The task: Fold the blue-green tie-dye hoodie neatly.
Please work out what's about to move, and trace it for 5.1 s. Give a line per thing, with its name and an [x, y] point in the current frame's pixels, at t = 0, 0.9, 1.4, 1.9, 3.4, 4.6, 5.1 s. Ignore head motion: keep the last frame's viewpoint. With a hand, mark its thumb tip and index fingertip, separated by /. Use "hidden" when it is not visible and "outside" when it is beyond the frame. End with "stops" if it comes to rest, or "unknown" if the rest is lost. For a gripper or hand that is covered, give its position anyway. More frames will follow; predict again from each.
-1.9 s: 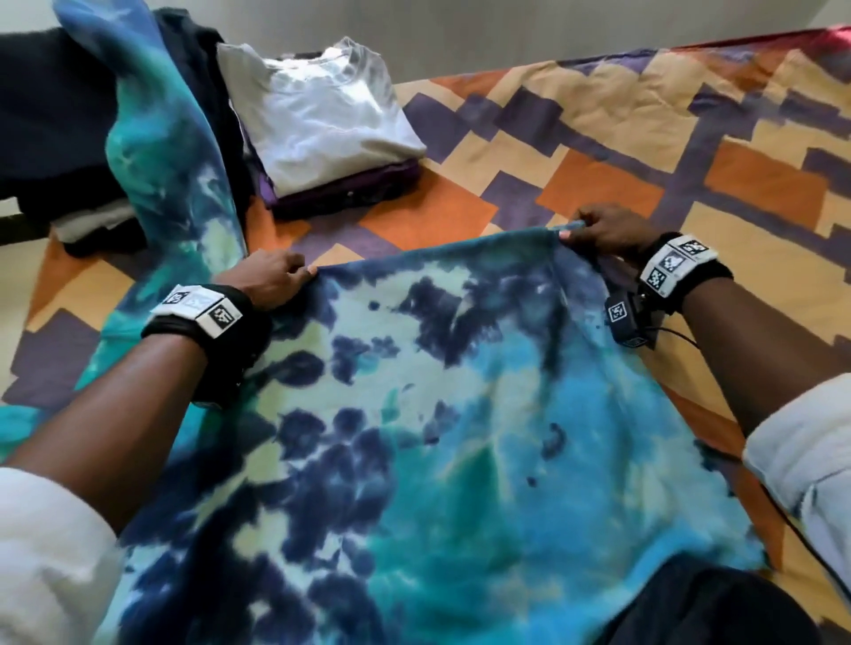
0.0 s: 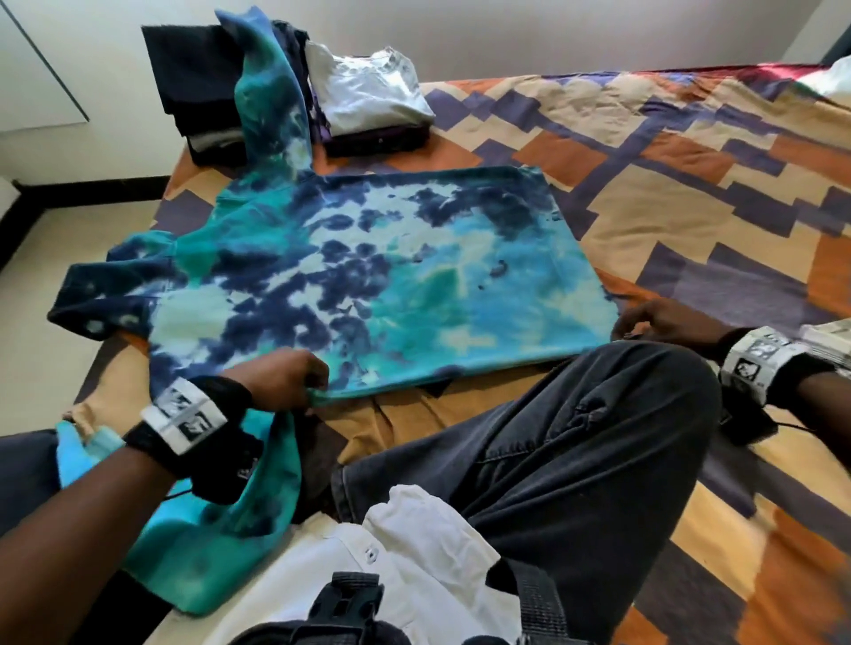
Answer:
blue-green tie-dye hoodie: [332, 279] [357, 233] [344, 225] [296, 203] [325, 259] [298, 231] [322, 242]
left hand: [304, 408]/[314, 399] [289, 258]/[300, 256] [228, 261]/[232, 267] [195, 293]/[209, 294] [260, 295]/[245, 252] [275, 287]/[273, 260] [257, 287]/[255, 266]
right hand: [625, 343]/[616, 344] [552, 222]/[550, 229] [340, 279]/[347, 278] [194, 271]/[204, 276] [250, 149]/[254, 190] [235, 40]/[198, 34] [444, 212]/[441, 221]

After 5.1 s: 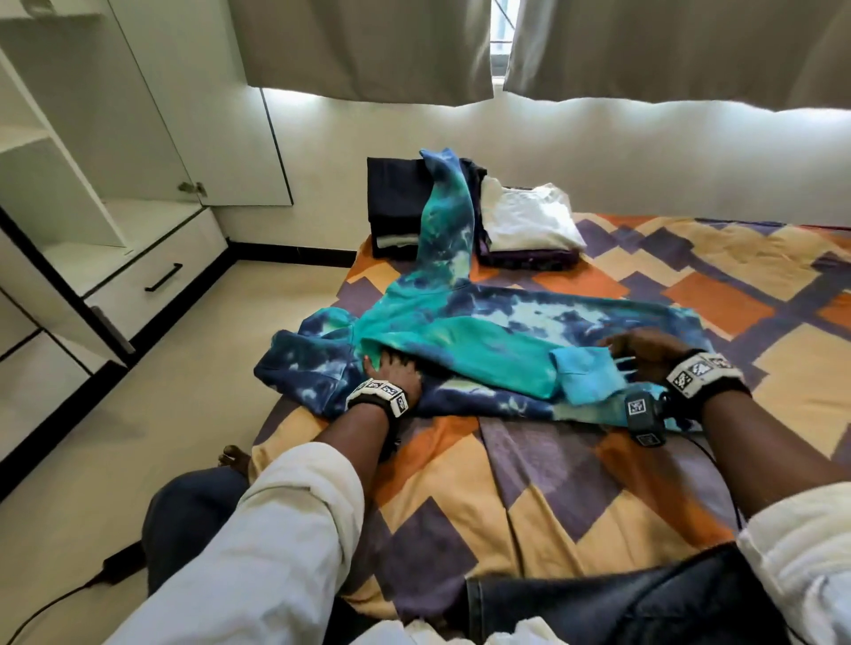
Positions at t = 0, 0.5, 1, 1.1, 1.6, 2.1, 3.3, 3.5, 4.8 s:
blue-green tie-dye hoodie: [479, 348] [475, 341] [488, 350] [487, 347] [491, 349] [495, 349] [469, 344] [489, 342] [506, 357]
left hand: [412, 374]/[411, 354] [412, 381]/[406, 365] [410, 371]/[413, 353] [411, 379]/[411, 373] [412, 421]/[415, 397] [453, 349]/[439, 356] [454, 386]/[407, 351] [509, 385]/[493, 349] [463, 276]/[465, 273]
right hand: [604, 346]/[600, 354] [661, 333]/[654, 327] [705, 396]/[724, 394] [715, 373]/[714, 380] [732, 399]/[741, 397] [753, 390]/[784, 376] [482, 325]/[501, 309] [548, 379]/[571, 358] [690, 307]/[677, 302]

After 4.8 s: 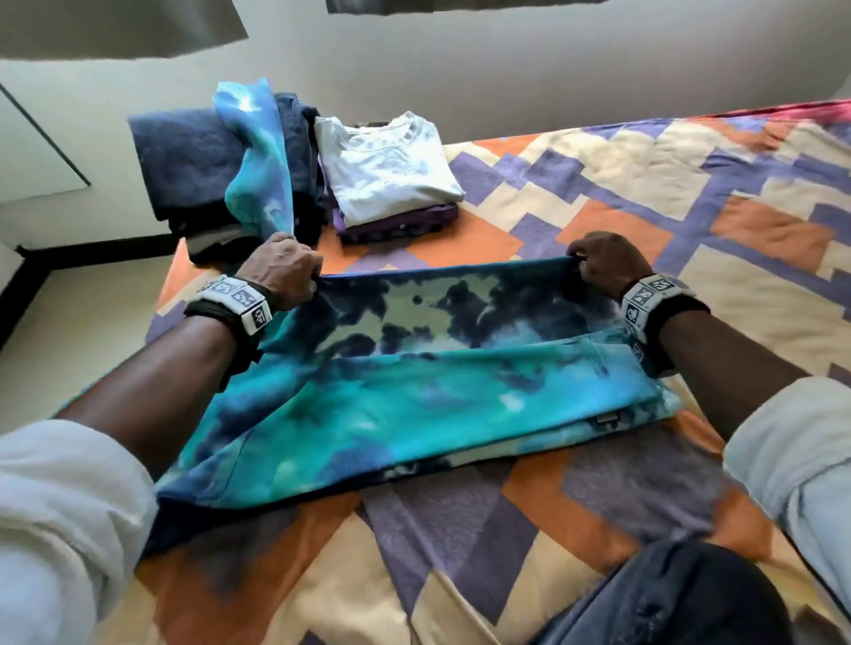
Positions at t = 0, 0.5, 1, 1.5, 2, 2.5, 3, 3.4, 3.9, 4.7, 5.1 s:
blue-green tie-dye hoodie: [386, 379] [370, 415] [358, 406] [346, 404] [347, 406] [315, 415] [301, 449] [282, 462] [279, 485] [292, 491] [341, 418]
left hand: [306, 284]/[306, 279] [309, 434]/[315, 421] [432, 409]/[412, 363] [436, 419]/[417, 372] [250, 449]/[229, 395] [257, 448]/[245, 407] [75, 450]/[77, 476] [186, 433]/[156, 408] [168, 472]/[210, 430] [205, 439]/[187, 451] [209, 442]/[211, 404]
right hand: [587, 267]/[572, 261] [622, 382]/[619, 383] [500, 376]/[519, 343] [594, 360]/[637, 338] [297, 303]/[311, 332] [204, 287]/[215, 264] [226, 484]/[235, 483] outside outside outside [292, 624]/[232, 606]

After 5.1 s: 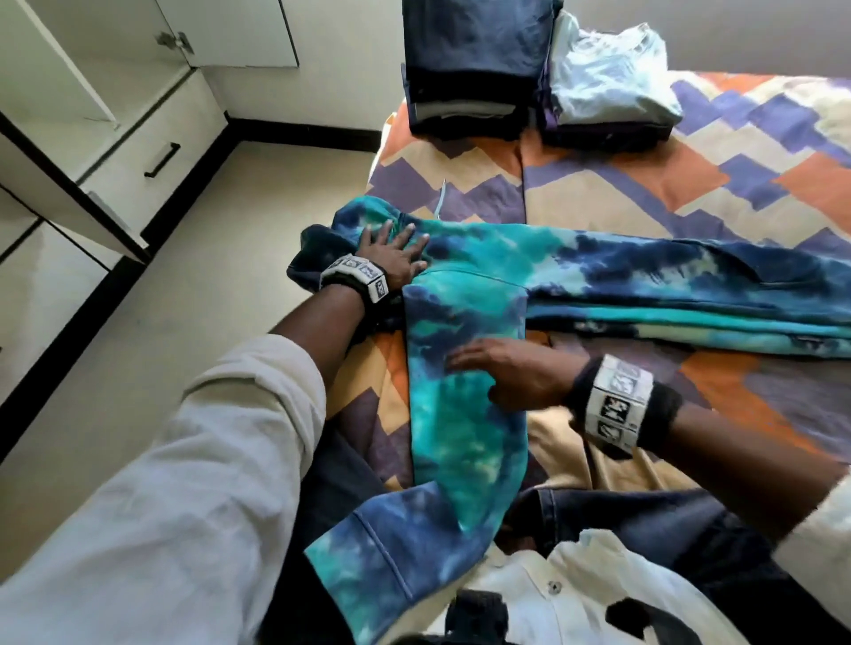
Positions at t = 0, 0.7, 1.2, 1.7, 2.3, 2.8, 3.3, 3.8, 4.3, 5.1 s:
blue-green tie-dye hoodie: [532, 279] [571, 285] [557, 274] [569, 269] [556, 272] [566, 275] [540, 276] [546, 269] [483, 236] [461, 259]
left hand: [423, 265]/[424, 238] [442, 296]/[441, 272] [459, 250]/[439, 263] [513, 219]/[473, 220] [497, 204]/[485, 189] [547, 277]/[534, 243] [629, 303]/[619, 266] [624, 300]/[613, 265] [343, 214]/[385, 237] [480, 284]/[448, 242]
right hand: [503, 392]/[451, 371] [633, 275]/[622, 208] [758, 250]/[756, 251] [850, 261]/outside [843, 278]/outside [662, 274]/[703, 259] [794, 291]/[774, 327] [788, 272]/[781, 282] [473, 242]/[476, 198] [505, 260]/[520, 228]

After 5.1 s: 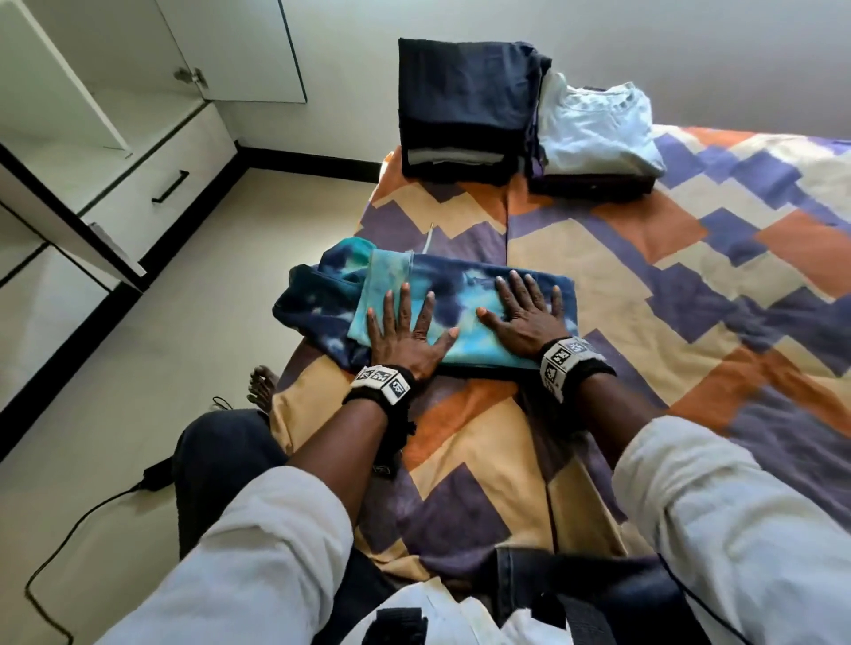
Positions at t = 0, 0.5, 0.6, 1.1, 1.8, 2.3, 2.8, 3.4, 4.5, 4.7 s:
blue-green tie-dye hoodie: [439, 309] [436, 304] [436, 304] [438, 309] [535, 152] [511, 376] [509, 378] [515, 365] [516, 418] [510, 412]
left hand: [455, 335]/[427, 291] [428, 319]/[425, 345] [428, 318]/[426, 332] [418, 321]/[421, 330] [476, 76]/[461, 77] [472, 334]/[463, 327] [456, 276]/[446, 289] [464, 225]/[463, 213] [486, 398]/[507, 404] [471, 366]/[455, 377]
right hand: [481, 311]/[499, 279] [510, 299]/[532, 284] [522, 300]/[537, 285] [498, 294]/[530, 288] [608, 166]/[600, 168] [547, 412]/[549, 406] [571, 304]/[595, 316] [524, 248]/[530, 242] [525, 390]/[528, 398] [531, 424]/[531, 418]

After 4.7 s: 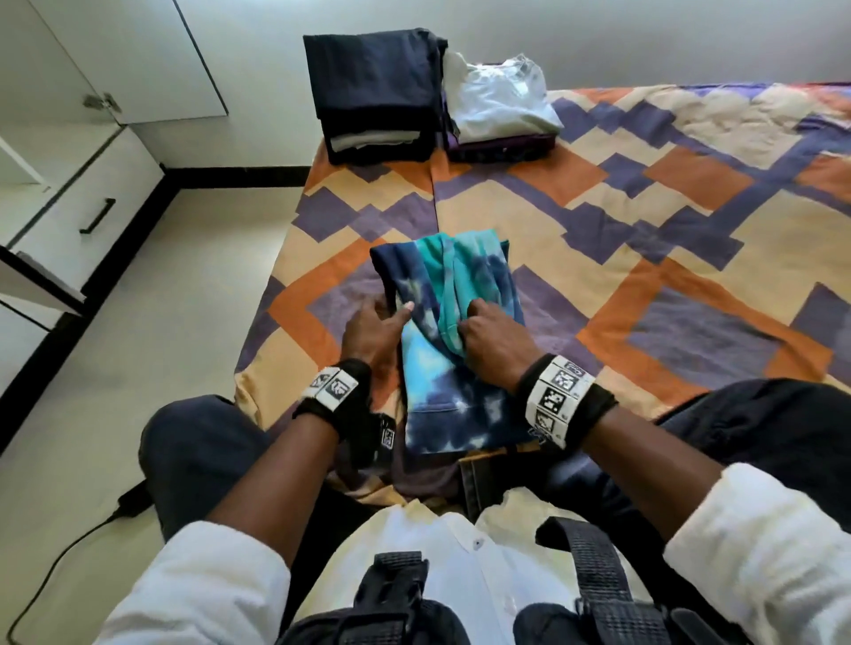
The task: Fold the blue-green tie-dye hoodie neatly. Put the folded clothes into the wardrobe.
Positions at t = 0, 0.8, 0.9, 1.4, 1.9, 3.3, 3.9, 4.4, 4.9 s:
blue-green tie-dye hoodie: [452, 339] [468, 325] [467, 310] [491, 227] [498, 272] [191, 104] outside outside outside
left hand: [413, 308]/[401, 322] [391, 281]/[414, 316] [390, 268]/[417, 301] [420, 234]/[412, 246] [450, 347]/[441, 330] [165, 92]/[185, 98] outside outside outside
right hand: [469, 342]/[470, 339] [425, 365]/[452, 327] [432, 344]/[452, 316] [539, 241]/[537, 244] [531, 305]/[537, 307] [185, 69]/[193, 80] outside outside outside

